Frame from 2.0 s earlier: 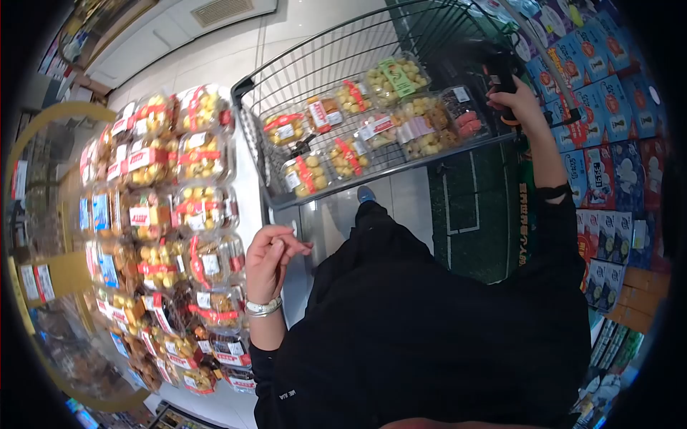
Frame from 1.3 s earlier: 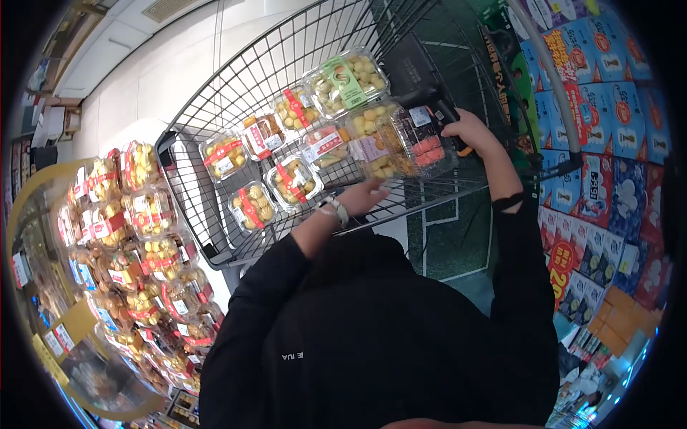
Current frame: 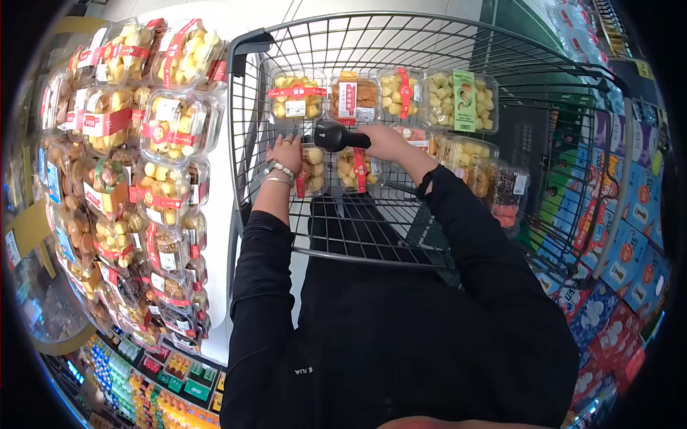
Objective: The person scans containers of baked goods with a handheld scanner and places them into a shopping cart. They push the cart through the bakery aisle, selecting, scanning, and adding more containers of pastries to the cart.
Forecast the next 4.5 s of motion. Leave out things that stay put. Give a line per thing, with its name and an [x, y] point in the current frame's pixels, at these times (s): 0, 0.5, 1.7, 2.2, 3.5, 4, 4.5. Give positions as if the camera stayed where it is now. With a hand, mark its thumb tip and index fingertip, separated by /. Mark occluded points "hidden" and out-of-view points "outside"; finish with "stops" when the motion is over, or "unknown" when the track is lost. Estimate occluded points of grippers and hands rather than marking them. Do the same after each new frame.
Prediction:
black handheld barcode scanner: [335, 136] [344, 145] [474, 265] [144, 311] [138, 328] [463, 409] [426, 108]
clear box of swirl cookies with red band: [304, 172] [303, 175] [233, 272] [194, 345] [179, 346] stops
clear box of yellow cookies with red band: [359, 169] [359, 178] [317, 233] [166, 314] [167, 329] stops
clear box of pastel snacks: [413, 139] [413, 139] [413, 139] [413, 139] [413, 139] [413, 139] [403, 152]
left hand: [296, 155]/[296, 137] [299, 156]/[298, 150] [208, 339]/[208, 338] [206, 379]/[206, 380] [186, 371]/[188, 364] [150, 400]/[160, 397] [346, 141]/[346, 137]
right hand: [363, 147]/[359, 140] [372, 157]/[369, 149] [405, 287]/[401, 274] [169, 323]/[166, 316] [158, 339]/[150, 331] [404, 388]/[433, 362] [427, 142]/[427, 130]

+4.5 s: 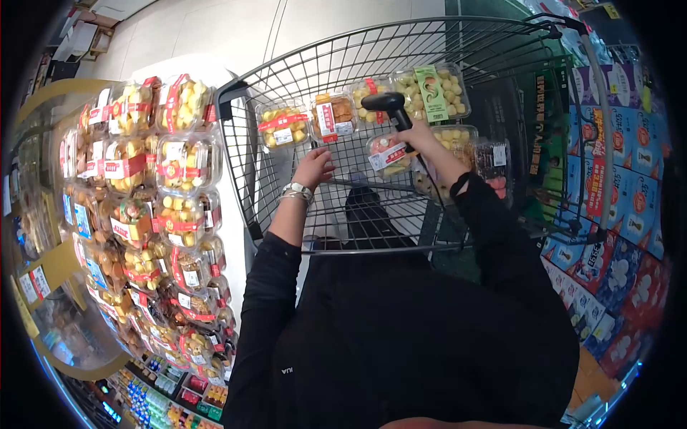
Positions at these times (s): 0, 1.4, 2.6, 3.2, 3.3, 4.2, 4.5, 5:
black handheld barcode scanner: [391, 108] [390, 143] [405, 83] [156, 257] [158, 264] [164, 273] [178, 252] [390, 29]
clear box of brown crisps: [334, 116] [332, 112] [226, 222] [187, 320] stops
clear box of pastel snacks: [389, 153] [371, 184] [364, 144] [177, 264] [173, 266] [172, 280] stops
left hand: [327, 153]/[327, 150] [317, 133]/[316, 135] [213, 262]/[211, 257] [211, 340]/[209, 337] [209, 339]/[207, 338] [200, 349]/[199, 341] [199, 343]/[203, 335] [224, 191]/[242, 173]
right hand: [398, 138]/[397, 128] [393, 160]/[398, 156] [400, 141]/[398, 121] [176, 277]/[173, 268] [174, 282]/[171, 273] [176, 292]/[175, 282] [193, 284]/[192, 265] [390, 65]/[395, 53]

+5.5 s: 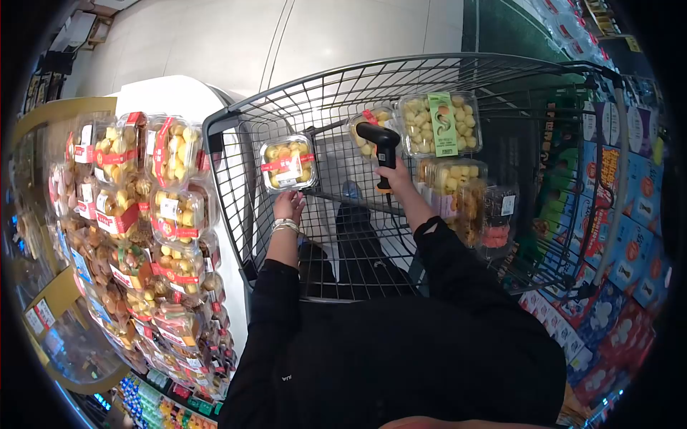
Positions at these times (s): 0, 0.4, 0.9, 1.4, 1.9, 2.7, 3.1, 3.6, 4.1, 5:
black handheld barcode scanner: [381, 145] [384, 138] [394, 151] [393, 136] [378, 161] [132, 231] [138, 220] [143, 229] [153, 217] [532, 208]
clear box of yellow pastries with red band: [288, 163] [295, 153] [302, 174] [305, 190] [200, 292] [163, 293] [164, 287] stops
clear box of round yellow cakes with red band: [369, 131] [365, 124] [372, 145] [373, 144] [330, 152] [156, 218] [160, 224] [155, 232] [157, 231] [154, 219]
left hand: [287, 190]/[289, 188] [294, 178]/[294, 177] [295, 196]/[296, 192] [293, 206]/[299, 206] [204, 322]/[201, 311] [183, 309]/[181, 302] [180, 303]/[180, 297] [183, 305]/[185, 290] [182, 310]/[181, 292] [380, 170]/[377, 159]
right hand: [375, 170]/[380, 160] [374, 163]/[378, 158] [382, 173]/[383, 166] [383, 161]/[386, 161] [354, 199]/[360, 175] [159, 254]/[157, 248] [164, 253]/[167, 233] [172, 260]/[174, 243] [180, 257]/[181, 238] [516, 229]/[512, 213]

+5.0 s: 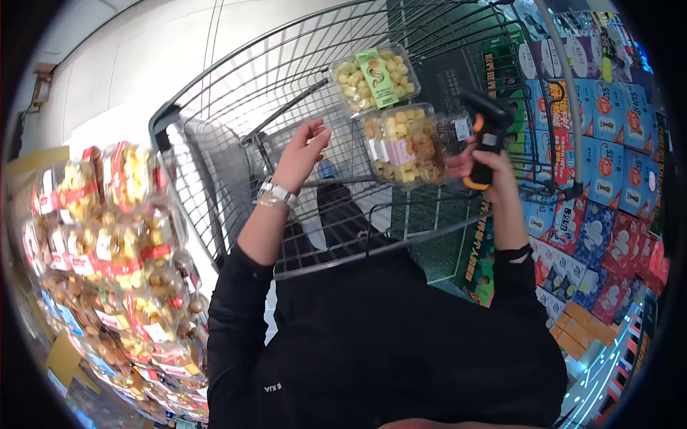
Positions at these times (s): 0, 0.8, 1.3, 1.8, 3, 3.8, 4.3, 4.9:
black handheld barcode scanner: [486, 129] [489, 121] [465, 127] [249, 301] [260, 279] [249, 266] [254, 257] [228, 254]
wire shopping cart: [360, 134] [360, 134] [360, 134] [323, 177] [331, 134] [356, 104] stops
large clear pastry box with green label: [375, 79] [331, 97] [324, 103] [330, 95] stops
clear box of yellow cakes with red and white label: [126, 382] [126, 382] [126, 382] [126, 382] [126, 382] [125, 380] [151, 416] [78, 240]
left hand: [327, 131]/[322, 126] [303, 106]/[296, 109] [329, 159]/[315, 155] [291, 283]/[272, 273] [281, 333]/[272, 315] [144, 393]/[146, 389] outside/[166, 423] [107, 295]/[105, 286]
right hand: [478, 152]/[469, 139] [478, 141]/[468, 130] [457, 151]/[447, 139] [278, 320]/[258, 297] [289, 295]/[281, 282] [275, 287]/[275, 270] [274, 282]/[276, 264] [236, 286]/[234, 267]

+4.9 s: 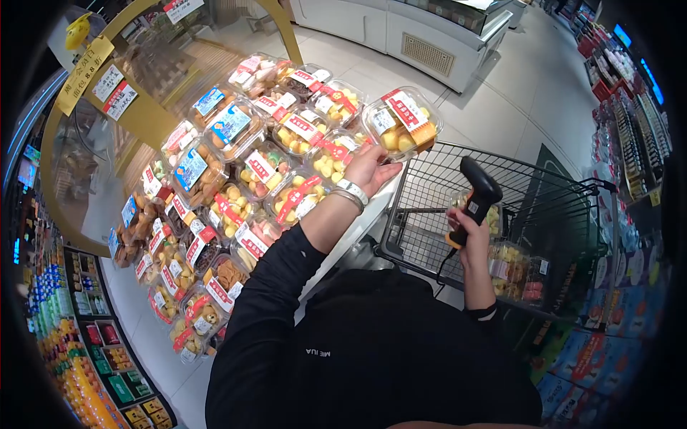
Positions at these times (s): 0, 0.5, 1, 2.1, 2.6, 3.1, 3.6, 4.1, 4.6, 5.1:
black handheld barcode scanner: [478, 195] [420, 103] [405, 100] [538, 154] [636, 327] [620, 293] [626, 282] [622, 287] [612, 316] [604, 283]
wire shopping cart: [494, 231] [494, 231] [494, 231] [488, 223] [505, 237] [512, 228] [514, 223] [512, 220] [531, 218] [550, 196]
clear box of yellow cakes with red and white label: [403, 121] [383, 127] [375, 124] [375, 127] [375, 127] [375, 127] [375, 127] [375, 127] [375, 127] hidden
left hand: [384, 149]/[383, 147] [391, 151]/[386, 151] [395, 151]/[383, 150] [438, 276]/[437, 259] [443, 282]/[437, 272] [501, 294]/[490, 286] [522, 292]/[515, 286] [528, 278]/[522, 276] [531, 247]/[526, 240] [551, 178]/[545, 160]
right hand: [460, 213]/[462, 208] [411, 121]/[412, 115] [403, 120]/[399, 111] [533, 176]/[528, 168] [620, 341]/[622, 335] [614, 310]/[621, 304] [617, 295]/[620, 291] [616, 302]/[621, 295] [601, 327]/[607, 324] [600, 295]/[610, 285]

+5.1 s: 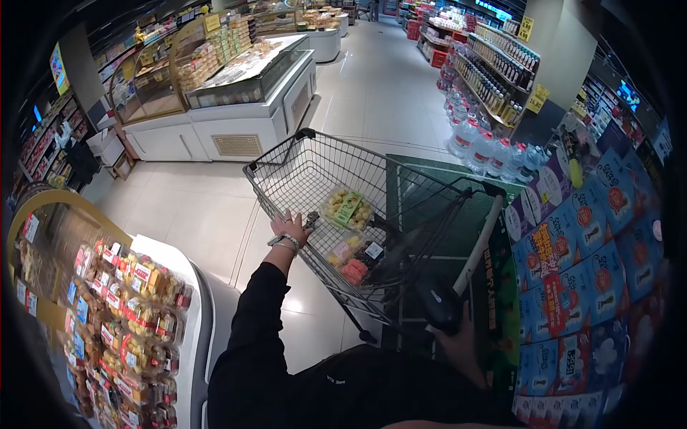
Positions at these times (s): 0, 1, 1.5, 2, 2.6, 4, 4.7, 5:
black handheld barcode scanner: [440, 307] [412, 125] [405, 81] [404, 58] [391, 41] [395, 29] stops
wire shopping cart: [365, 225] [377, 105] [374, 67] [378, 51] [369, 37] [365, 38] [359, 38] [356, 36]
left hand: [313, 228]/[302, 213] [346, 145]/[339, 144] [358, 88]/[352, 88] [370, 65]/[365, 64] [364, 47]/[360, 47] [384, 36]/[384, 33] [360, 43]/[358, 43] [356, 40]/[354, 40]
right hand: [440, 326]/[459, 299] [420, 137]/[421, 134] [409, 89]/[411, 87] [406, 64]/[407, 63] [392, 46]/[394, 46] [398, 31]/[398, 29] [398, 31]/[402, 30] [393, 29]/[397, 28]

